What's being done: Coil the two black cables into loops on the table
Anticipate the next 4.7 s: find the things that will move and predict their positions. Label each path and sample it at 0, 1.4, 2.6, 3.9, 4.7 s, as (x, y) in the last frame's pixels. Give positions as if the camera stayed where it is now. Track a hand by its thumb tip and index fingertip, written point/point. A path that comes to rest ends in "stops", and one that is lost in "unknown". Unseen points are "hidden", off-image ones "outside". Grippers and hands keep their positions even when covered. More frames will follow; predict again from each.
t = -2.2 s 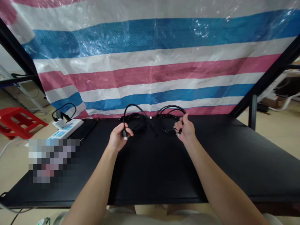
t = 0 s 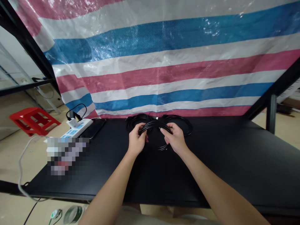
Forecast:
black cable with silver plugs: (156, 133) (150, 145) (152, 131) (156, 132) (157, 133)
left hand: (147, 129)/(145, 126) (140, 136)/(142, 137) (140, 129)/(142, 126) (141, 133)/(147, 124) (145, 136)/(148, 128)
right hand: (160, 128)/(164, 130) (158, 141)/(159, 144) (161, 128)/(161, 127) (167, 130)/(162, 123) (167, 128)/(163, 125)

